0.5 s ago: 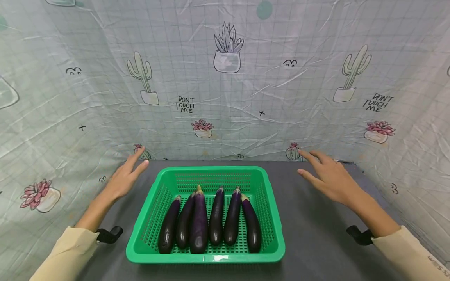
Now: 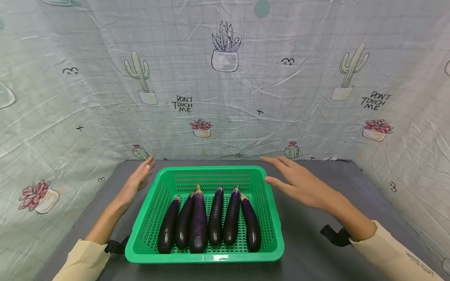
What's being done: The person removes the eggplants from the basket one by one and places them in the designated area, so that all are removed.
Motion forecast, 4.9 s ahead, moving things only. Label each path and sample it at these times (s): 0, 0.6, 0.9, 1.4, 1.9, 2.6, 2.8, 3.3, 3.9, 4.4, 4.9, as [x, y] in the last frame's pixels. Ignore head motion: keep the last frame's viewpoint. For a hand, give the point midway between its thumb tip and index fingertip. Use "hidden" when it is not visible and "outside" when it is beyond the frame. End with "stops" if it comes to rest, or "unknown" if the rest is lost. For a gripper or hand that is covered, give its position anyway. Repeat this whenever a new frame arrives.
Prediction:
dark purple eggplant: [168, 226] [168, 226] [168, 226] [168, 226] [168, 226] [168, 226] [168, 226] [168, 227] [166, 226] [163, 220] [164, 212]
left hand: [149, 161] [158, 165] [161, 166] [162, 169] stops
right hand: [261, 169] [211, 171] [192, 173] [169, 186] [161, 201] [156, 214] [155, 216] [155, 210] [157, 212] [157, 208] [156, 200]

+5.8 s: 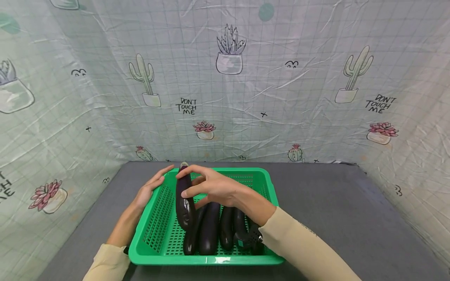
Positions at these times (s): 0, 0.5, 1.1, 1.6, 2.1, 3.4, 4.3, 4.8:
dark purple eggplant: [185, 199] [219, 189] [267, 184] [292, 178] [300, 179] [296, 189] [293, 191] [293, 192]
right hand: [178, 187] [213, 178] [264, 173] [289, 167] [297, 168] [290, 178] [287, 181] [287, 182]

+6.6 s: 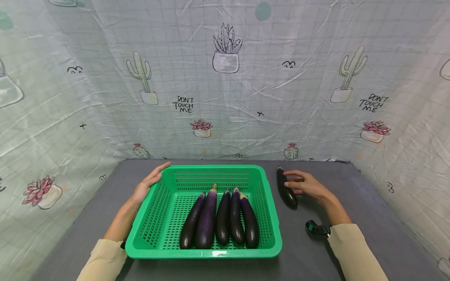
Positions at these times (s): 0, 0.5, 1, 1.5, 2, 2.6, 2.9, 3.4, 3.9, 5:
right hand: [283, 178] [285, 176] [287, 169] [283, 164] [276, 162] [260, 165] [240, 158] [204, 168] [188, 187] [181, 203]

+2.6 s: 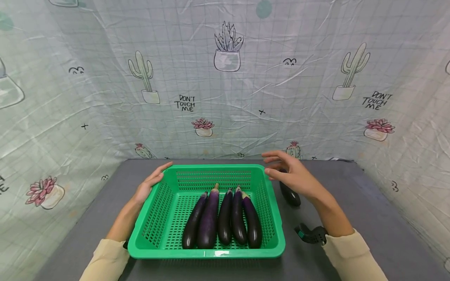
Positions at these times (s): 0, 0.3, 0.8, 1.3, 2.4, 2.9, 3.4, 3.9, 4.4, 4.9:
dark purple eggplant: [193, 222] [193, 222] [193, 222] [193, 222] [190, 223] [181, 224] [182, 225] [182, 225] [179, 222] [176, 213]
right hand: [262, 163] [242, 157] [205, 167] [190, 186] [183, 203] [173, 213] [169, 222] [171, 224] [175, 219] [173, 208]

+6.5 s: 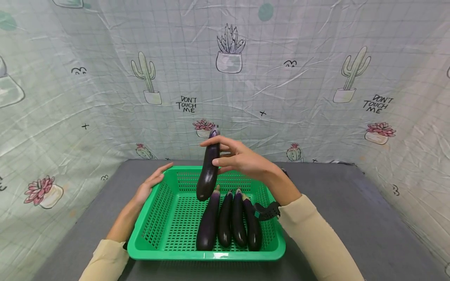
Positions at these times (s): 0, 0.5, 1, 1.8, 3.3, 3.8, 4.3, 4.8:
dark purple eggplant: [210, 166] [255, 163] [291, 167] [316, 171] [306, 186] [303, 189] stops
right hand: [205, 154] [253, 150] [290, 153] [308, 160] [299, 175] [294, 178] stops

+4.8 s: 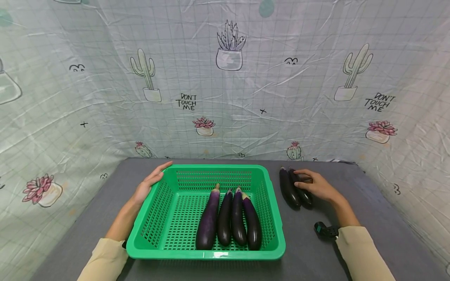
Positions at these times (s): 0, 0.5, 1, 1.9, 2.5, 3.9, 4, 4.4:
right hand: [294, 178] [294, 178] [296, 176] [297, 158] [270, 155] [204, 190] [203, 192] [199, 200]

